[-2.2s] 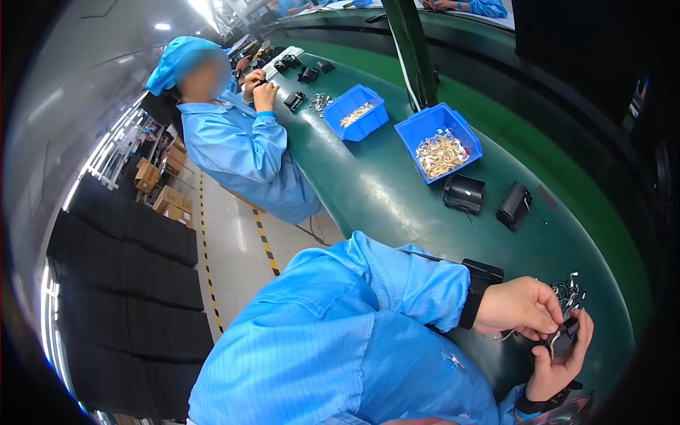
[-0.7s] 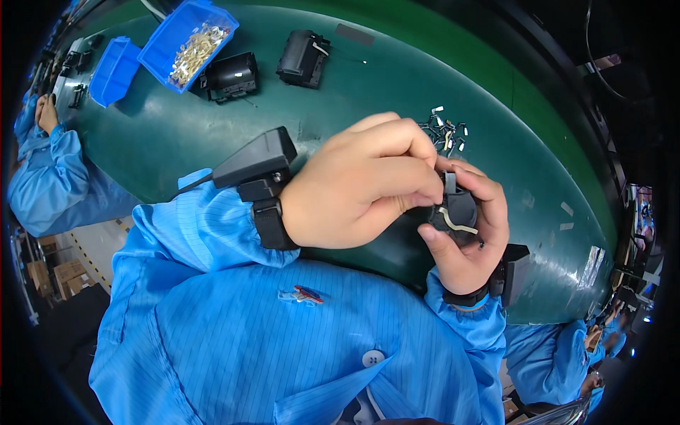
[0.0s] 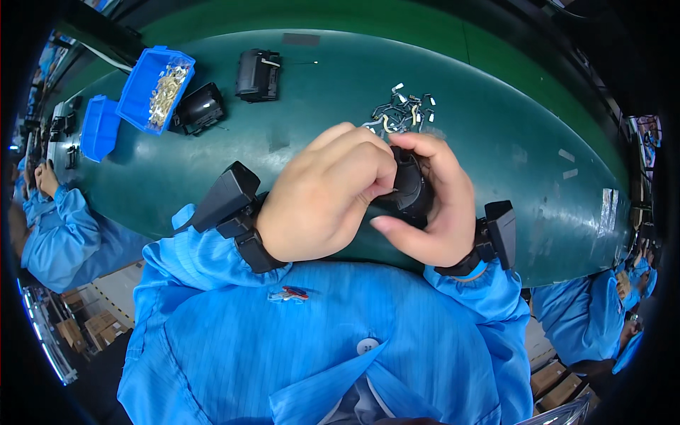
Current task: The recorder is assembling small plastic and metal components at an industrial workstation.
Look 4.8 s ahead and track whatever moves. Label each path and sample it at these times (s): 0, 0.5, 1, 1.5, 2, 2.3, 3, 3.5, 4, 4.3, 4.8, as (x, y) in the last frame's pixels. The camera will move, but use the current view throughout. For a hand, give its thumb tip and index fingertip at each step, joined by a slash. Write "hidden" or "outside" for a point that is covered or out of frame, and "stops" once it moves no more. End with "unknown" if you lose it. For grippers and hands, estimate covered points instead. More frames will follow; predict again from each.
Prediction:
black plastic housing with wire: (406, 186) (407, 194) (391, 191) (386, 202) (392, 170) (389, 162) (417, 188) (396, 205) (398, 156) (394, 152) (396, 160)
left hand: (379, 191)/(384, 188) (388, 179)/(395, 150) (368, 189)/(381, 155) (348, 183)/(363, 155) (389, 193)/(393, 176) (390, 188)/(397, 174) (176, 100)/(174, 94) (333, 168)/(343, 109) (380, 184)/(395, 129) (381, 188)/(398, 139) (371, 182)/(393, 152)
right hand: (380, 218)/(399, 145) (382, 211)/(410, 154) (359, 226)/(393, 160) (362, 227)/(379, 187) (406, 191)/(404, 165) (398, 200)/(399, 163) (456, 194)/(443, 174) (424, 213)/(413, 195) (417, 185)/(435, 156) (415, 184)/(423, 180) (413, 186)/(423, 180)

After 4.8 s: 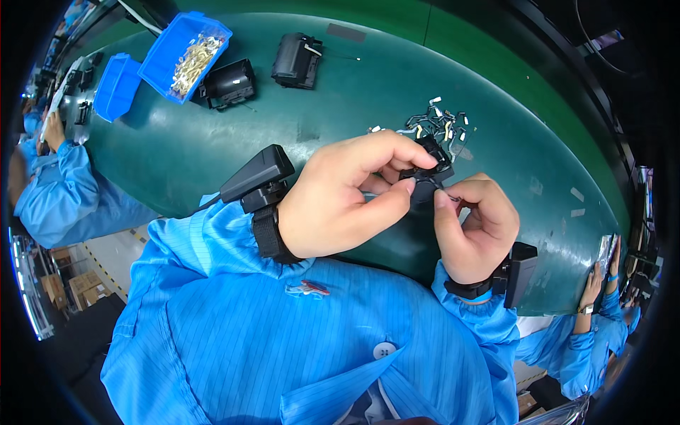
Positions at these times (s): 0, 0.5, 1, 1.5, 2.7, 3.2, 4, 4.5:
black plastic housing with wire: (427, 173) (427, 197) (426, 191) (430, 147) outside stops
left hand: (401, 191)/(427, 165) (415, 206)/(429, 176) (402, 189)/(424, 168) (408, 168)/(431, 112) outside (300, 172)/(351, 141) (353, 263)/(398, 281) (390, 321)/(430, 354)
right hand: (438, 201)/(450, 197) (406, 220)/(435, 165) (414, 210)/(440, 154) (397, 216)/(499, 129) (526, 359)/(532, 354) (420, 380)/(423, 373) (478, 400)/(472, 395) (477, 412)/(491, 404)

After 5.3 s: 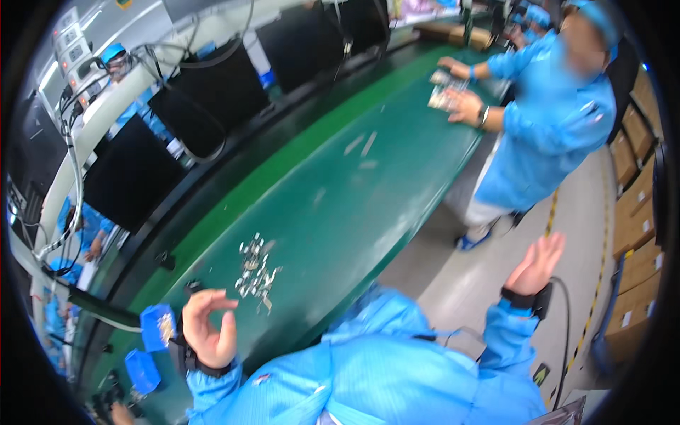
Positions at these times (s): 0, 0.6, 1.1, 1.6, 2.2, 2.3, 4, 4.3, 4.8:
left hand: (230, 318)/(209, 299) (276, 330)/(280, 315) (222, 331)/(207, 315) (228, 330)/(217, 315) (428, 338)/(460, 303) (423, 337)/(449, 311) (360, 303)/(372, 283) (304, 289)/(309, 274) (304, 287)/(315, 282)
right hand: (541, 246)/(560, 237) (558, 230)/(571, 212) outside (248, 259)/(253, 254) (322, 359)/(316, 354) (347, 342)/(341, 338) (319, 290)/(317, 285) (493, 364)/(467, 360) (591, 297)/(583, 286)

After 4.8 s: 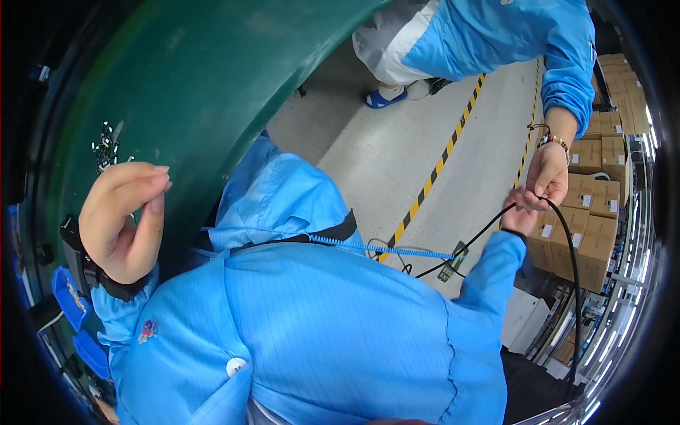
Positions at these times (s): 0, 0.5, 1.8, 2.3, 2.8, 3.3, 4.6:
left hand: (152, 198)/(161, 186) (153, 214)/(167, 200) (219, 195)/(225, 184) (222, 193)/(227, 184) (221, 192)/(228, 184) (218, 196)/(222, 188) (302, 96)/(291, 91)
right hand: (538, 206)/(530, 190) (407, 81)/(380, 82) (349, 198)/(349, 204) (326, 183)/(332, 182) (343, 198)/(346, 195) (338, 192)/(337, 193) outside/(230, 2)

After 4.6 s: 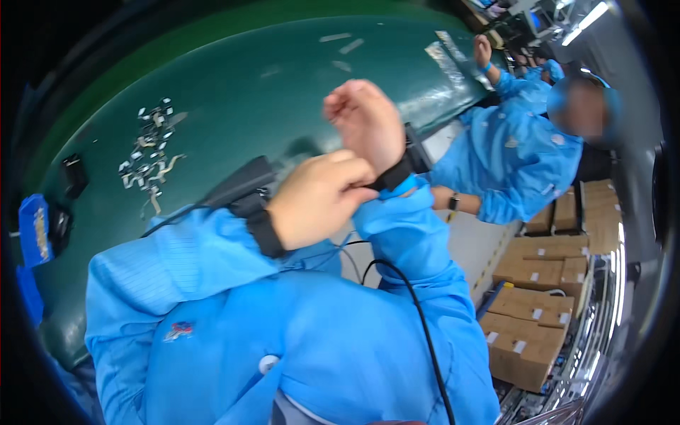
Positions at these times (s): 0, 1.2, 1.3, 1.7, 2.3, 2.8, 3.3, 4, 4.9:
black wrist camera with strap: (412, 157) (413, 122) (401, 121) (329, 160) (287, 170) (346, 209) (340, 215) (314, 161) (315, 200)
left hand: (365, 194)/(359, 188) (424, 34)/(423, 49) (415, 34)/(415, 51) (370, 33)/(375, 59) outside/(266, 13) outside/(401, 65) (161, 238)/(204, 182) (228, 193)/(237, 174) (269, 219)/(259, 215)
right hand: (355, 89)/(346, 92) (414, 327)/(393, 314) (405, 324)/(386, 309) (396, 315)/(387, 294) (282, 297)/(283, 290) (257, 270)/(260, 264) (328, 331)/(336, 320) (446, 248)/(445, 244) (516, 357)/(493, 351)

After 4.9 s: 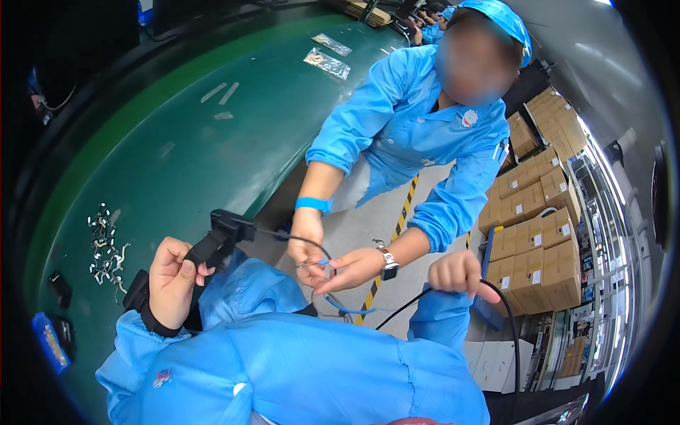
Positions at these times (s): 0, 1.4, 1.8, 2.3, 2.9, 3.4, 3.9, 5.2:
black wrist camera with strap: (223, 236) (218, 239) (222, 241) (218, 235) (204, 229) (212, 226) (213, 222) (211, 228)
left hand: (192, 263)/(189, 263) (197, 264)/(196, 265) (203, 263)/(200, 263) (198, 261)/(198, 256) (203, 255)/(200, 247) (196, 247)/(196, 244) (190, 235)/(192, 232) (190, 242)/(189, 241)
right hand: (503, 298)/(471, 303) (435, 316)/(400, 278) (295, 292)/(298, 287) (217, 283)/(204, 288) (230, 248)/(212, 236) (403, 215)/(392, 220) (447, 247)/(440, 258) (163, 215)/(166, 214)

